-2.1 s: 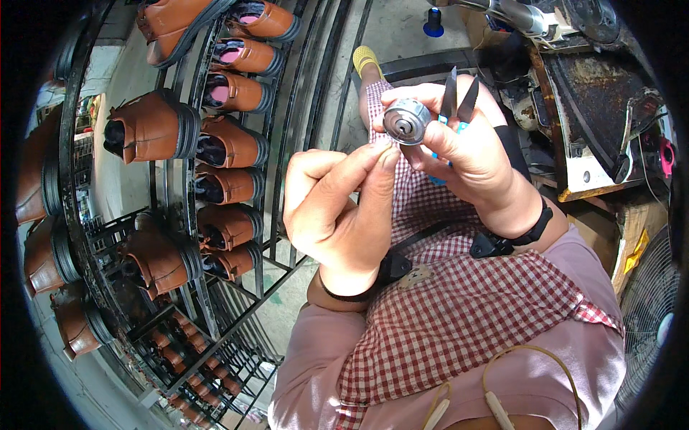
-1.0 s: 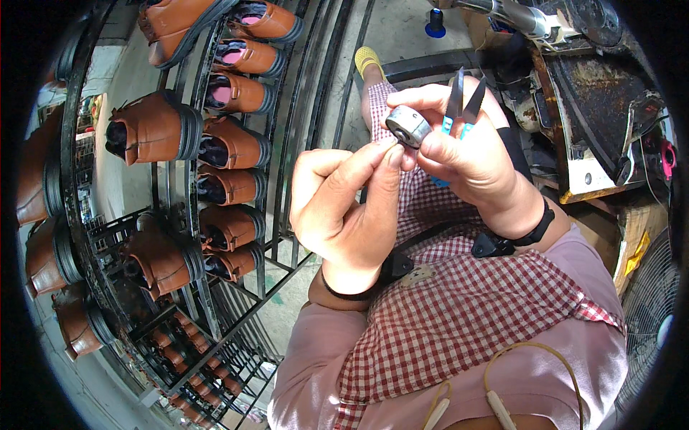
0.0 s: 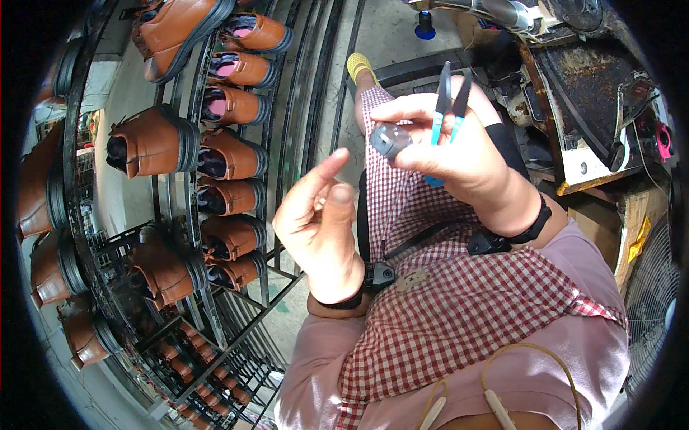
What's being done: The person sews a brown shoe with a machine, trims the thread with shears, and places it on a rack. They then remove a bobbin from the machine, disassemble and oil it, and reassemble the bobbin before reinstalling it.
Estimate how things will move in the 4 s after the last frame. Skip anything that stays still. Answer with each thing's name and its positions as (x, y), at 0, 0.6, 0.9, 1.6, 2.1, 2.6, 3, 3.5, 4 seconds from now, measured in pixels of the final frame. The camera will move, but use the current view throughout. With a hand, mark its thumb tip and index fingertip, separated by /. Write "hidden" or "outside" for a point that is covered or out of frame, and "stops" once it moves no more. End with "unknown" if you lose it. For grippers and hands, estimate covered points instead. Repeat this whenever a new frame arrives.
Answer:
round metal bobbin case: (390, 140) (387, 138) (385, 142) (379, 153) (378, 152) (380, 154) (383, 141) (409, 148) (392, 142)
blue-handled thread snips: (446, 125) (424, 128) (426, 128) (423, 131) (422, 130) (424, 130) (450, 120) (473, 165) (487, 152)
left hand: (340, 188)/(325, 141) (378, 164)/(368, 158) (376, 173)/(369, 166) (378, 178)/(372, 170) (377, 178)/(371, 167) (379, 170)/(368, 164) (361, 169)/(329, 139) (324, 194)/(352, 182) (381, 163)/(381, 133)
right hand: (394, 161)/(378, 111) (408, 145)/(363, 124) (397, 153)/(360, 126) (388, 160)/(354, 137) (391, 161)/(352, 134) (394, 165)/(357, 137) (385, 166)/(372, 113) (411, 162)/(431, 95) (418, 163)/(423, 110)

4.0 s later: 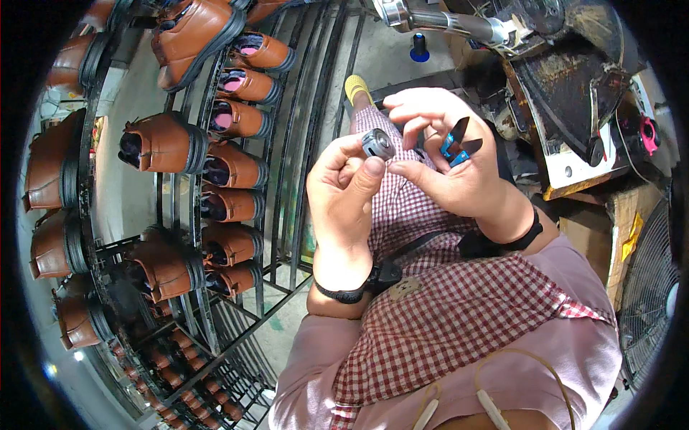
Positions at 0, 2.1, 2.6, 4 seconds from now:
round metal bobbin case: (377, 144) (334, 133) (341, 96) (372, 6)
blue-handled thread snips: (458, 146) (449, 76) (438, 42) (425, 43)
left hand: (367, 161)/(368, 138) (321, 148)/(345, 122) (342, 116)/(353, 87) (376, 24)/(368, 6)
right hand: (399, 160)/(399, 112) (415, 37)/(391, 18) (422, 31)/(409, 8) (421, 37)/(412, 19)

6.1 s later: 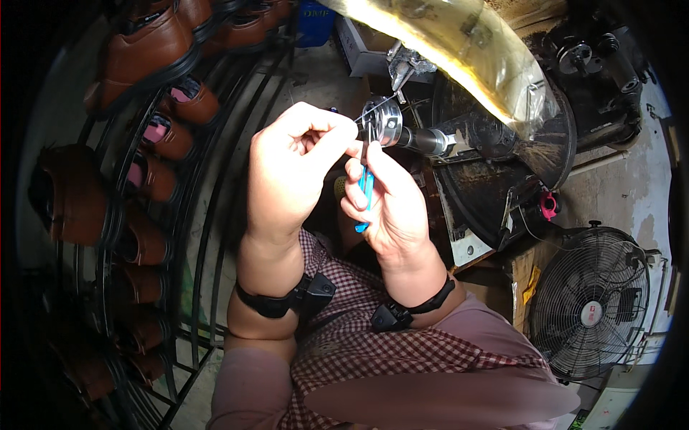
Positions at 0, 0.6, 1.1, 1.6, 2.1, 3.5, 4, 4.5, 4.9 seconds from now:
blue-handled thread snips: (366, 178) (420, 234) (530, 189) (562, 214) (614, 268) (318, 166) (301, 167) (331, 201) (576, 280)
oil bottle with red nozzle: hidden hidden (522, 171) (541, 184) (577, 214) (211, 137) (210, 106) (276, 202) (540, 254)
left hand: (349, 129)/(349, 129) (383, 201)/(390, 197) (361, 274)/(362, 262) (337, 288)/(333, 281) (362, 284)/(363, 267) (152, 154)/(149, 128) (156, 107)/(165, 94) (257, 230)/(252, 198) (321, 271)/(311, 269)
right hand: (377, 147)/(345, 146) (410, 224)/(396, 221) (520, 177)/(521, 177) (525, 164)/(522, 161) (601, 240)/(613, 232) (282, 151)/(274, 137) (270, 145)/(258, 132) (306, 199)/(309, 193) (565, 255)/(565, 253)

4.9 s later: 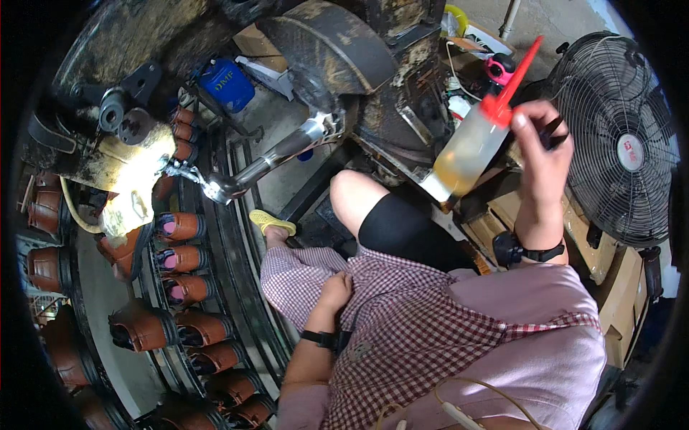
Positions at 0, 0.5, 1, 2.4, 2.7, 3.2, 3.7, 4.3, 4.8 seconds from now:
blue-handled thread snips: (552, 134) (478, 49) (492, 68) (296, 134) (297, 176) (298, 169) (295, 156) (302, 145) hidden
oil bottle with red nozzle: (476, 142) (445, 49) hidden hidden hidden hidden hidden hidden hidden
brown leather shoe with black sole: (142, 326) (142, 326) (142, 326) (254, 207) (263, 181) (264, 181) (265, 183) (291, 213) (278, 195)
left hand: (350, 275)/(345, 277) (355, 272)/(355, 277) (305, 273)/(292, 264) (188, 235)/(187, 217) (202, 205)/(188, 191) (188, 204)/(201, 191) (188, 215)/(205, 197) (290, 258)/(220, 232) (246, 232)/(213, 212)
right hand: (510, 118)/(511, 115) (448, 51)/(455, 47) (480, 66)/(489, 56) (271, 125)/(274, 146) (270, 202)/(267, 182) (269, 196)/(270, 182) (268, 176)/(272, 167) (273, 166)/(275, 160) (302, 136)/(292, 132)

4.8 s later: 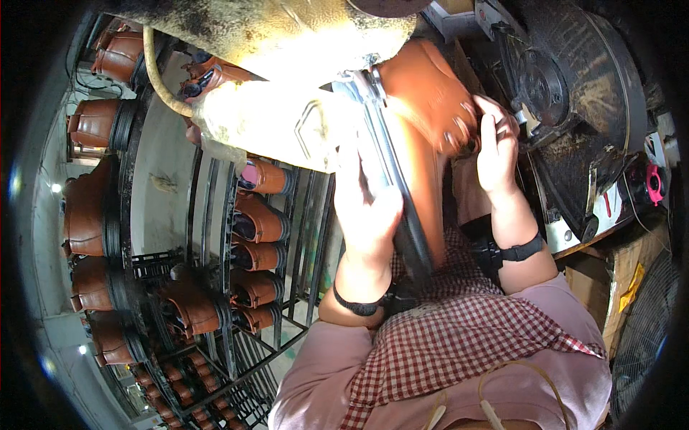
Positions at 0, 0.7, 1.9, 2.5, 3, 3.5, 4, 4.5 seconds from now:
blue-handled thread snips: hidden hidden (481, 165) (498, 174) (476, 170) (463, 183) (376, 221) hidden
brown leather shoe with black sole: (420, 145) (414, 115) (444, 185) (422, 152) (405, 120) (408, 118) (392, 151) (374, 189)
left hand: (394, 191)/(353, 137) (364, 152)/(360, 115) (404, 183)/(372, 135) (375, 183)/(351, 124) (351, 122)/(330, 88) (339, 136)/(320, 89) unknown
right hand: (486, 111)/(474, 97) (450, 84)/(441, 57) (475, 164)/(453, 123) (483, 153)/(455, 130) (483, 139)/(459, 107) (471, 205)/(469, 176) (365, 222)/(372, 216) (399, 225)/(392, 208)

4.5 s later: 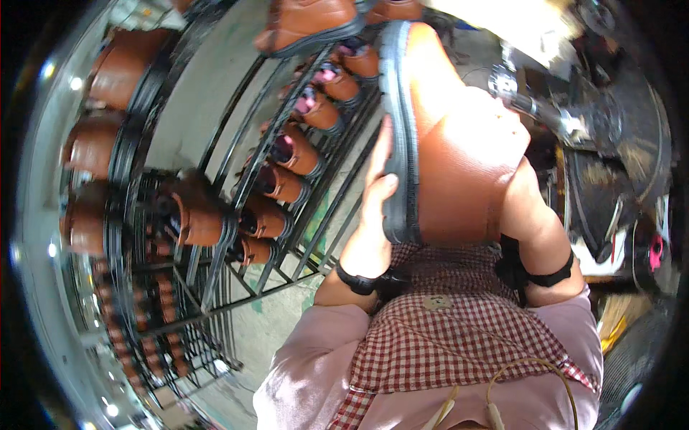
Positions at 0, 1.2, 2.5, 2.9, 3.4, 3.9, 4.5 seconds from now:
blue-handled thread snips: hidden (481, 184) (541, 149) (549, 144) (554, 136) (564, 139) hidden
brown leather shoe with black sole: (447, 145) (204, 174) stops
brown leather shoe with black sole: (309, 24) (286, 20) (528, 91) (531, 92) (535, 90) (530, 125) (523, 126)
left hand: (391, 177)/(393, 119) (347, 5)/(324, 5) (463, 80)/(455, 52) (470, 66)/(454, 47) (479, 56)/(462, 47) (453, 88)/(470, 96) (514, 154)/(462, 84)
right hand: (471, 180)/(470, 161) (466, 185)/(459, 168) (509, 144)/(513, 123) (516, 139)/(519, 121) (524, 126)/(529, 120) (535, 122)/(545, 135) (555, 127)/(545, 120)

